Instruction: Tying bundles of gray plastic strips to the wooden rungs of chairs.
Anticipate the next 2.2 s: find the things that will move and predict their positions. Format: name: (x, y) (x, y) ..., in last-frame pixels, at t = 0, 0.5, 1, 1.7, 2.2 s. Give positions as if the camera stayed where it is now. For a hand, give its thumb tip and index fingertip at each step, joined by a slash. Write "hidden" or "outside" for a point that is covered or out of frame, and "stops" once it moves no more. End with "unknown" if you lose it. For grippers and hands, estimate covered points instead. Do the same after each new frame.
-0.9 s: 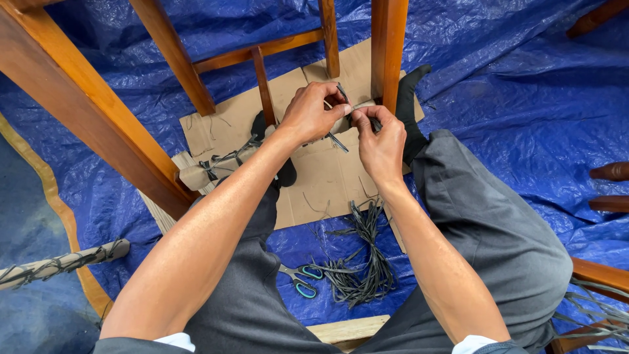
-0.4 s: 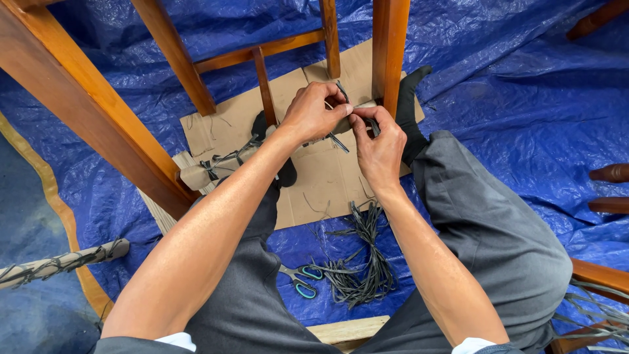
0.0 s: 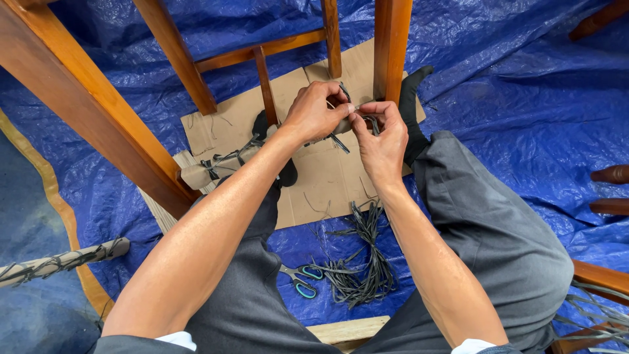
left hand: (350, 108)/(342, 106) (348, 116)/(344, 103) (339, 113)/(340, 100) (323, 104)/(327, 96) (275, 97)/(278, 86)
right hand: (352, 112)/(362, 110) (358, 113)/(364, 108) (357, 101)/(361, 108) (364, 162)/(364, 168) (385, 203)/(387, 204)

